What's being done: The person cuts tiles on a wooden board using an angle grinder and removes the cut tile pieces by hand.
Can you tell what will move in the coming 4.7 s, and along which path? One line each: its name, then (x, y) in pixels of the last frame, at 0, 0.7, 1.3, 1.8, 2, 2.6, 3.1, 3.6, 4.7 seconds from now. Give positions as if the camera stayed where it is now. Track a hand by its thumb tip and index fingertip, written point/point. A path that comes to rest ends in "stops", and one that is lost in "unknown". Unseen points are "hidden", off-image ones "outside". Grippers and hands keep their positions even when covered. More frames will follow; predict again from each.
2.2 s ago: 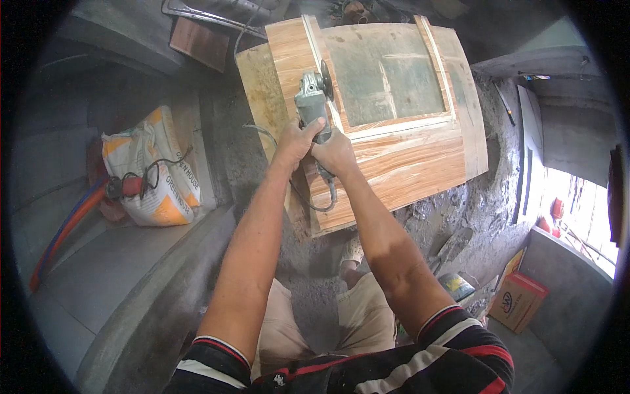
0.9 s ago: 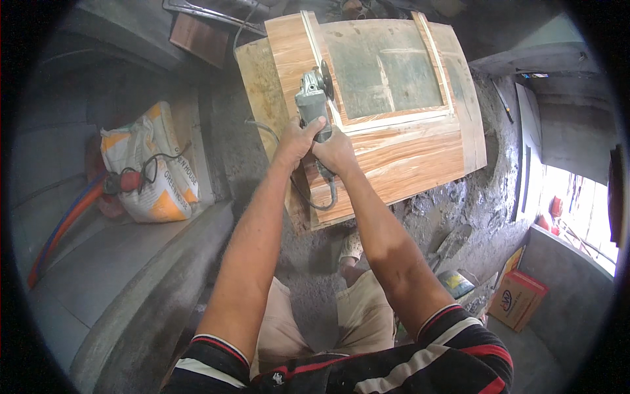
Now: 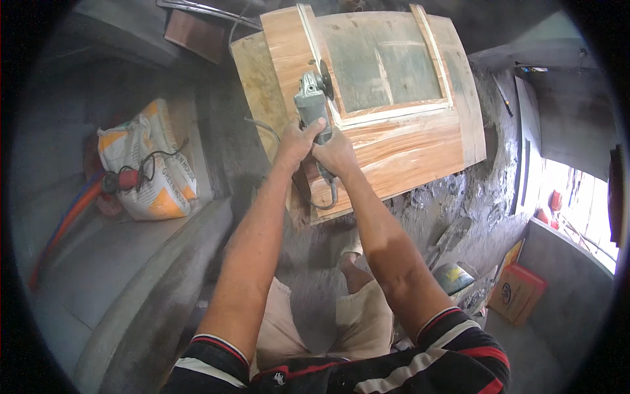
grey corded angle grinder: (311, 104) (316, 106) (318, 111) (316, 108) (318, 112) (318, 117) (321, 122) (320, 127) (323, 128)
left hand: (325, 119)/(313, 122) (328, 122)/(320, 123) (328, 127)/(322, 128) (326, 124)/(319, 126) (328, 129)/(320, 130) (328, 134)/(321, 136) (331, 139)/(321, 140) (333, 144)/(324, 144) (333, 147)/(324, 142)
right hand: (308, 143)/(332, 137) (314, 144)/(332, 136) (314, 150)/(332, 140) (314, 148)/(330, 138) (315, 150)/(331, 141) (316, 157)/(332, 148) (317, 162)/(336, 147) (316, 165)/(336, 156) (316, 166)/(338, 157)

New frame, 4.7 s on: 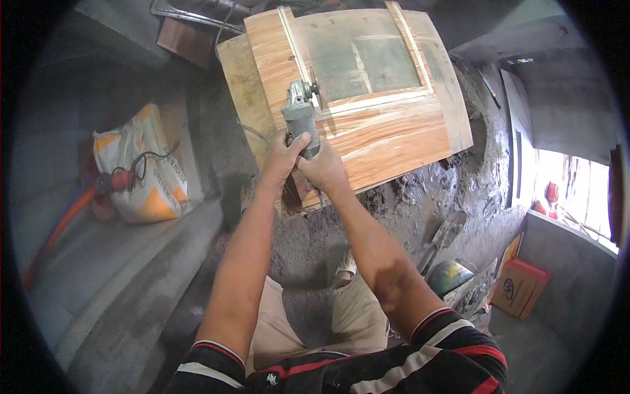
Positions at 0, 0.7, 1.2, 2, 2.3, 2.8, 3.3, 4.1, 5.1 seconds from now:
grey corded angle grinder: (300, 118) (288, 125) (287, 120) (287, 119) (309, 115) (301, 112) (297, 104) (350, 102) (320, 111)
left hand: (309, 134)/(302, 132) (237, 156)/(240, 161) (250, 175)/(253, 179) (254, 155)/(260, 157) (254, 163)/(256, 167) (243, 154)/(245, 161) (296, 126)/(292, 129) (249, 172)/(249, 185) (243, 165)/(246, 175)
right hand: (295, 155)/(318, 147) (282, 168)/(307, 154) (277, 162)/(305, 154) (273, 160)/(304, 149) (296, 156)/(320, 149) (290, 150)/(312, 146) (284, 135)/(298, 140) (340, 140)/(360, 135) (312, 149)/(328, 148)

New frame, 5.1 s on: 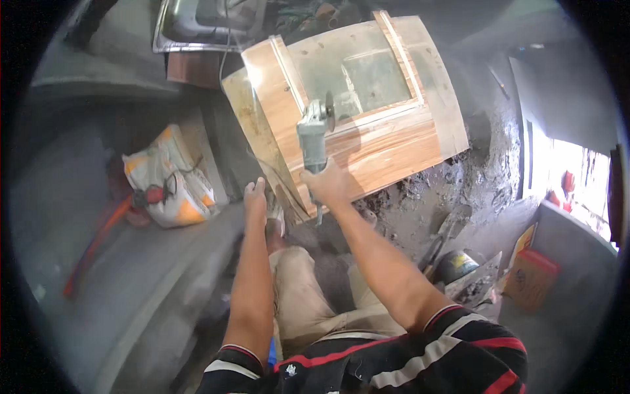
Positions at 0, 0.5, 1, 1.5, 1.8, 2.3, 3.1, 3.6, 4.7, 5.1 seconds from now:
grey corded angle grinder: (312, 138) (296, 128) (298, 129) (304, 132) (304, 131) (303, 131) (302, 133) (301, 136) (303, 137) (305, 130)
left hand: (257, 179)/(261, 185) (289, 144)/(290, 146) (301, 150)/(298, 146) (304, 147)/(301, 146) (303, 147)/(302, 146) (301, 147)/(301, 142) (301, 146)/(299, 142) (299, 149)/(298, 145) (298, 150)/(298, 145) (301, 145)/(299, 139)
right hand: (306, 172)/(321, 167) (280, 157)/(300, 157) (280, 157)/(300, 157) (285, 155)/(304, 155) (284, 155)/(304, 155) (283, 152)/(300, 155) (283, 154)/(299, 156) (281, 156)/(296, 157) (281, 157)/(298, 159) (281, 151)/(301, 151)

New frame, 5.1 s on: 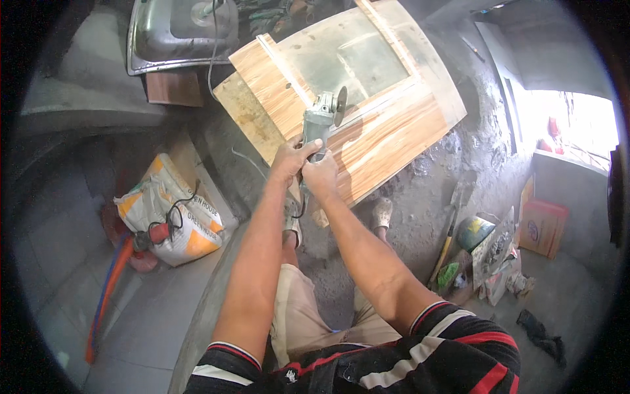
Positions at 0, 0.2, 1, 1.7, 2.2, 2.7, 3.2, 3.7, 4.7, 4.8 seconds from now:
grey corded angle grinder: (317, 127) (320, 125) (339, 155) (304, 143) (312, 150) (318, 153) (308, 159) (308, 155) (310, 151) (316, 146)
left hand: (319, 143)/(311, 138) (303, 144)/(300, 140) (311, 193)/(319, 196) (282, 215)/(286, 212) (304, 182)/(309, 183) (324, 175)/(323, 177) (323, 184)/(315, 181) (327, 177)/(316, 176) (334, 168)/(322, 164) (335, 164)/(321, 160)
right hand: (297, 154)/(315, 151) (301, 156)/(318, 151) (324, 187)/(335, 181) (303, 187)/(319, 174) (314, 190)/(332, 176) (316, 187)/(331, 182) (314, 195)/(326, 188) (321, 189)/(331, 183) (325, 184)/(333, 176) (325, 181)/(332, 175)

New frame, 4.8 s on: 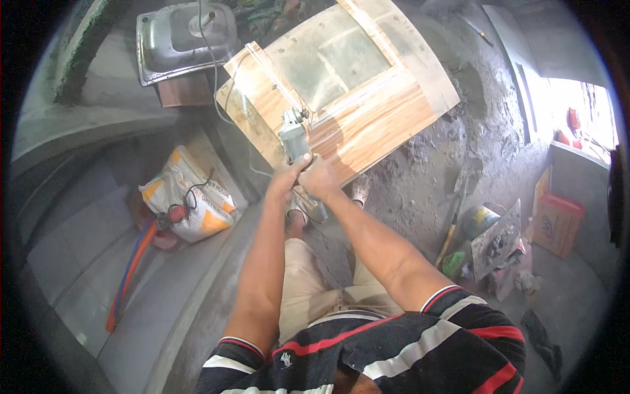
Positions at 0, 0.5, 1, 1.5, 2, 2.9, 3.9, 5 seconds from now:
grey corded angle grinder: (294, 140) (293, 128) (289, 113) (312, 111) (316, 89) (351, 64) (348, 37) (350, 36)
left hand: (307, 155)/(302, 151) (296, 144)/(295, 139) (282, 132)/(284, 126) (309, 129)/(305, 119) (281, 163)/(282, 170) (336, 163)/(331, 164) (360, 96)/(347, 88) (315, 182)/(323, 183)
right hand: (301, 169)/(311, 163) (283, 151)/(286, 149) (268, 135)/(270, 131) (296, 136)/(297, 130) (297, 123)/(307, 120) (338, 90)/(345, 89) (343, 64)/(348, 66) (346, 59)/(348, 58)

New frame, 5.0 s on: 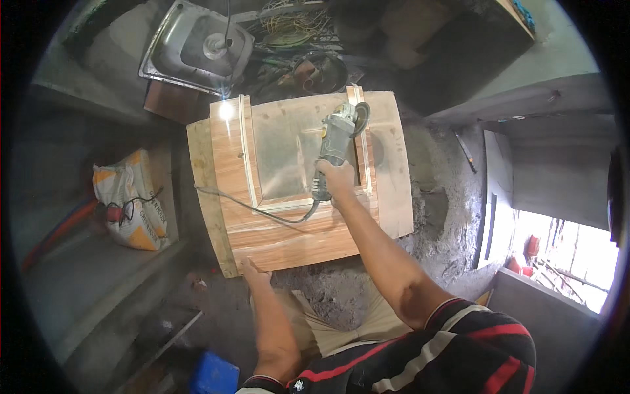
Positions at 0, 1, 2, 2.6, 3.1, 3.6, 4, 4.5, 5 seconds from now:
grey corded angle grinder: (336, 139) (360, 117) (338, 105) (322, 115) (319, 114) (316, 109) (308, 108) (305, 109) (302, 106)
left hand: (243, 255)/(252, 257) (263, 193)/(229, 184) (191, 177)/(182, 178) (199, 167)/(194, 164) (164, 146)/(158, 143) (199, 255)/(198, 255) (255, 275)/(262, 257) (246, 272)/(250, 253) (244, 268)/(249, 250)
right hand: (319, 162)/(322, 160) (341, 137)/(346, 134) (327, 133)/(335, 132) (311, 142)/(321, 139) (301, 137)/(306, 135) (303, 133)/(308, 131) (298, 133)/(305, 131) (294, 132)/(298, 130) (290, 131)/(295, 128)

